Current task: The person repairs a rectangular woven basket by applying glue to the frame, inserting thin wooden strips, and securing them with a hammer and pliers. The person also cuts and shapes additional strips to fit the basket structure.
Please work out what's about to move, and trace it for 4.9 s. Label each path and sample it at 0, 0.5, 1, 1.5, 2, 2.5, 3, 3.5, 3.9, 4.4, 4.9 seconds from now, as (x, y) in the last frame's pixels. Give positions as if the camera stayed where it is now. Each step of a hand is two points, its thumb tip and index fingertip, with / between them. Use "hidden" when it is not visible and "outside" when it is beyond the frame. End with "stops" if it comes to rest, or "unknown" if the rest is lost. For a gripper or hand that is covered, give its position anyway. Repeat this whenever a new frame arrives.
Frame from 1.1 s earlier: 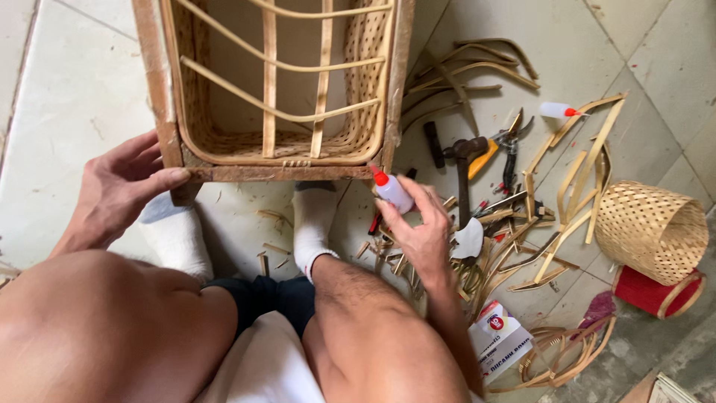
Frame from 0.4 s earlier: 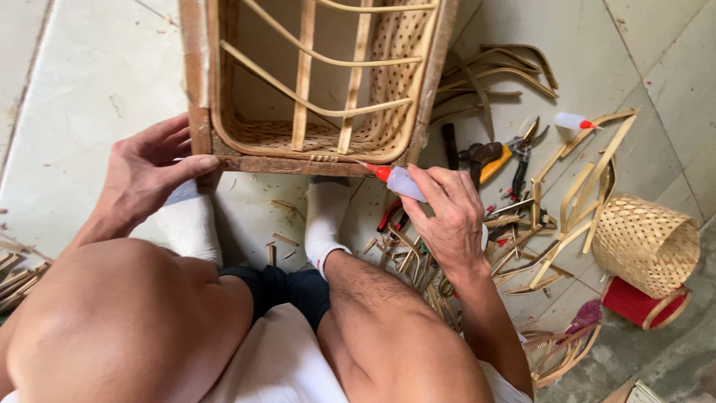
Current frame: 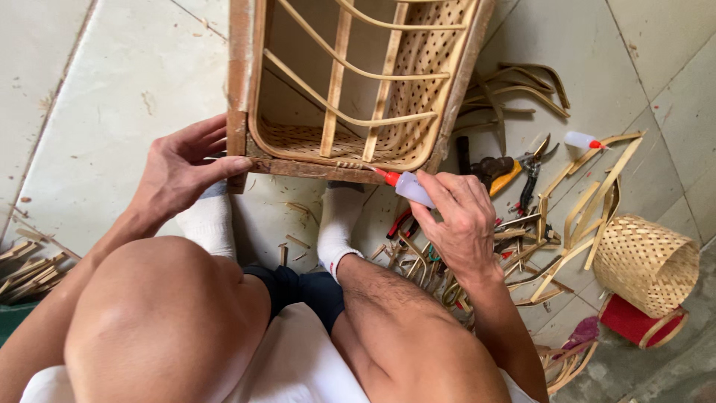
small glue bottle with red nozzle: (412, 188) (379, 190) (346, 187) (328, 165) (291, 79) (273, 55) outside (527, 4) (504, 11) stops
rectangular woven basket in wooden frame: (350, 73) (359, 71) (370, 58) (370, 42) (376, 30) (384, 29) (372, 30) (347, 31) (365, 19) (365, 15) outside
left hand: (243, 163)/(234, 110) (243, 172)/(234, 115) (243, 172)/(232, 117) (240, 174)/(234, 121) (243, 171)/(234, 119) (245, 166)/(234, 116) (245, 165)/(234, 115) (162, 19)/(190, 28) outside outside outside
right hand: (417, 197)/(422, 171) (384, 200)/(385, 174) (351, 199)/(349, 170) (334, 177)/(330, 146) (300, 66)/(272, 54) (269, 33)/(252, 17) outside (514, 3)/outside (486, 34)/(517, 24) outside outside

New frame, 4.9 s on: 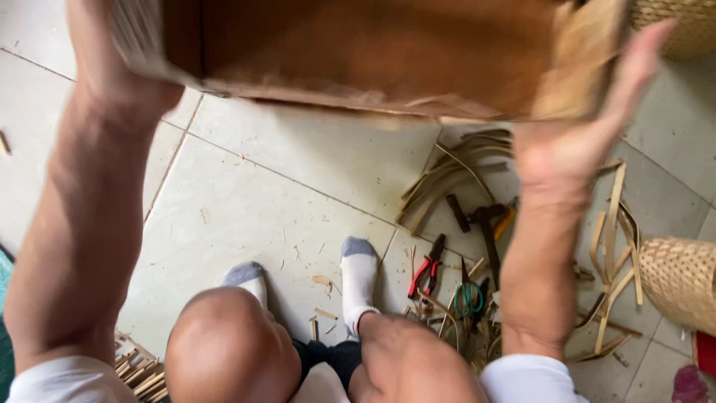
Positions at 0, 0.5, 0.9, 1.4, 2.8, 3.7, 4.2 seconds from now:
rectangular woven basket in wooden frame: (364, 50) (324, 189) (319, 202) (321, 221) (318, 191) (290, 175) (284, 175)
dark-bladed knife: (482, 300) (482, 300) (482, 300) hidden (471, 307) (392, 258) (386, 251)
left hand: outside/(148, 11) (249, 267)/(229, 252) (266, 277)/(258, 264) (311, 322)/(303, 292) (324, 273)/(325, 242) (332, 271)/(339, 236) (326, 260)/(346, 229)
right hand: (624, 70)/(587, 14) (393, 271)/(405, 271) (387, 278)/(396, 270) (418, 306)/(432, 299) (466, 322)/(472, 327) (400, 297)/(388, 264) (388, 275)/(383, 252)

